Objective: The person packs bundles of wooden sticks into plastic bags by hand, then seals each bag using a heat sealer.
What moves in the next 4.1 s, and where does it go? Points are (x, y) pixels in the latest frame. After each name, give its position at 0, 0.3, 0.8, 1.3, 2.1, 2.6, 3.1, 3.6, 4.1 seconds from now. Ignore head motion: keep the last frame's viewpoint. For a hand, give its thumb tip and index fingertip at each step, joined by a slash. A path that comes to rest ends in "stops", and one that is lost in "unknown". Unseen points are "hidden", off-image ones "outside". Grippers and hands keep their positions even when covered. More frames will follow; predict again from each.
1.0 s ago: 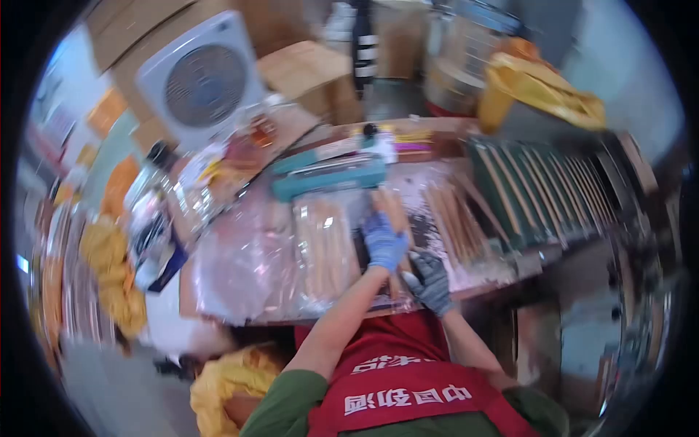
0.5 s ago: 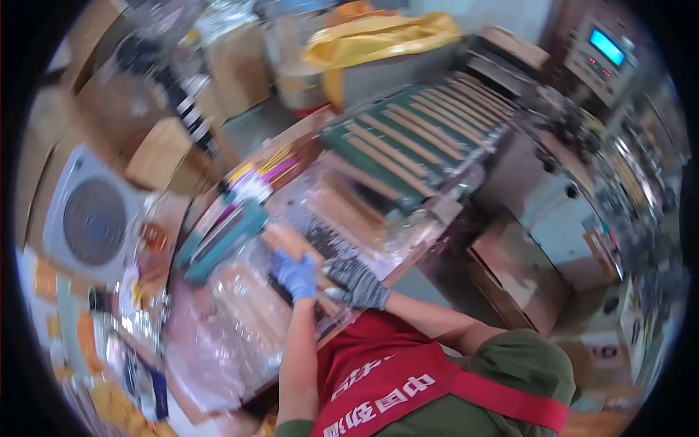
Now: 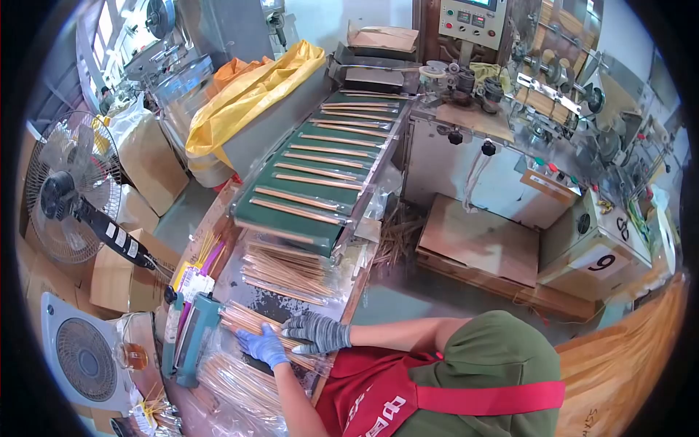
bundle of wrapped wooden sticks: (273, 336) (273, 336) (266, 329) (272, 334) (298, 362) (227, 362) (315, 399) (300, 396) (229, 412)
left hand: (262, 324)/(230, 327) (262, 324)/(229, 327) (262, 326)/(230, 327) (263, 324)/(233, 328) (264, 361)/(243, 345) (243, 368)/(189, 346) (319, 402)/(282, 393) (293, 385)/(293, 389) (175, 408)/(177, 411)
right hand: (298, 351)/(285, 332) (298, 351)/(285, 332) (296, 363)/(273, 348) (336, 127)/(347, 109) (274, 325)/(270, 324) (231, 360)/(201, 329) (280, 371)/(277, 374) (287, 381)/(278, 381) (203, 396)/(185, 380)

